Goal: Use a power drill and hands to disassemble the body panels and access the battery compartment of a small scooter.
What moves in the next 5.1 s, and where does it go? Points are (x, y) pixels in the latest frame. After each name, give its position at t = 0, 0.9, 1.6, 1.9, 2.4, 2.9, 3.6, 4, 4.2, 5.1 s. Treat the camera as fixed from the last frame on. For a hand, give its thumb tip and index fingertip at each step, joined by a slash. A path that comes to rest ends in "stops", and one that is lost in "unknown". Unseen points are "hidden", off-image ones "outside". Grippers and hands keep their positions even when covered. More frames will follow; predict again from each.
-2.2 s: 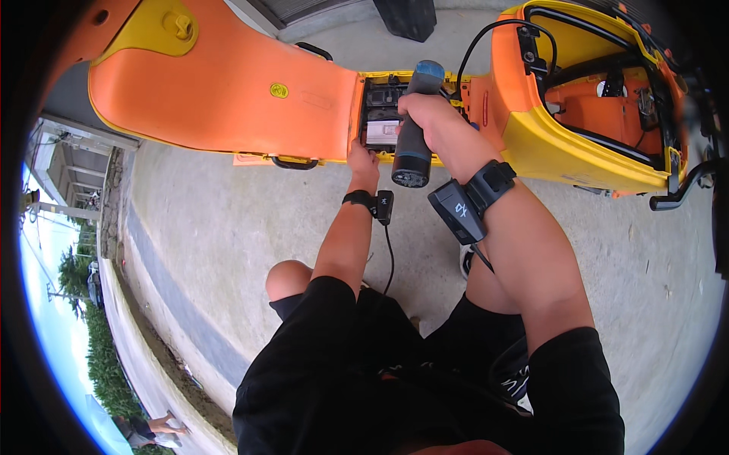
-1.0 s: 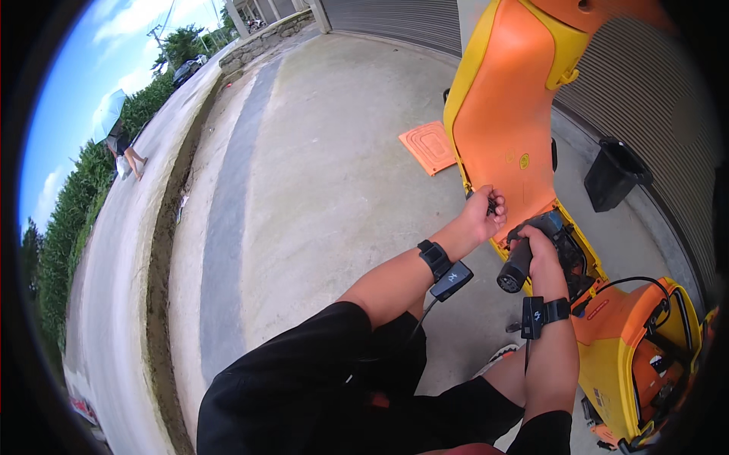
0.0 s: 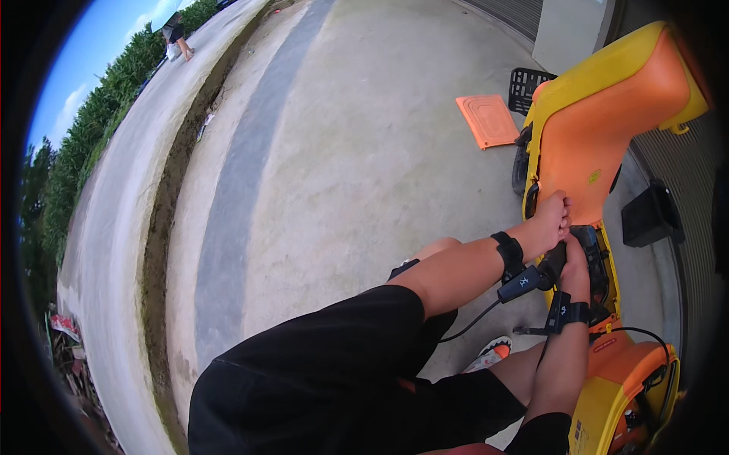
blue and black cordless drill: (557, 257) (572, 264) (566, 261) stops
left hand: (562, 194)/(566, 203) (543, 184)/(550, 188) (551, 188)/(556, 191) stops
right hand: (561, 230)/(557, 231) (570, 248)/(566, 250) (563, 247)/(562, 249) stops

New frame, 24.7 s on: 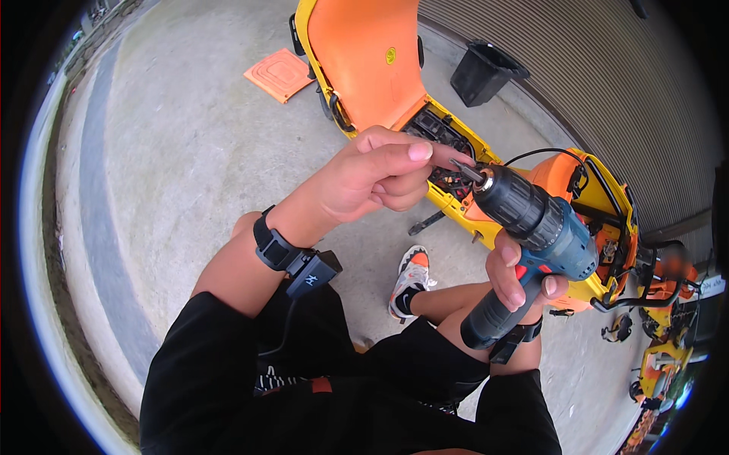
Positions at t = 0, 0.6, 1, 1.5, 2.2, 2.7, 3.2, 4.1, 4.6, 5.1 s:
blue and black cordless drill: (538, 259) (533, 251) (531, 245) (532, 245) (531, 246) (523, 226) (497, 211) (499, 198) (527, 212) (485, 231)
left hand: (419, 147)/(461, 169) (427, 143)/(467, 168) (418, 134)/(462, 156) (417, 133)/(465, 152) (419, 136)/(468, 154) (468, 165)/(486, 147) (435, 103)/(476, 128) (446, 106)/(463, 127) (466, 134)/(465, 158) (435, 128)/(437, 130)
right hand: (555, 290)/(507, 202) (551, 281)/(502, 198) (553, 274)/(505, 191) (555, 271)/(503, 192) (556, 273)/(502, 196) (554, 238)/(505, 177) (529, 222)/(472, 177) (528, 200)/(474, 178) (534, 207)/(512, 194) (471, 230)/(473, 224)

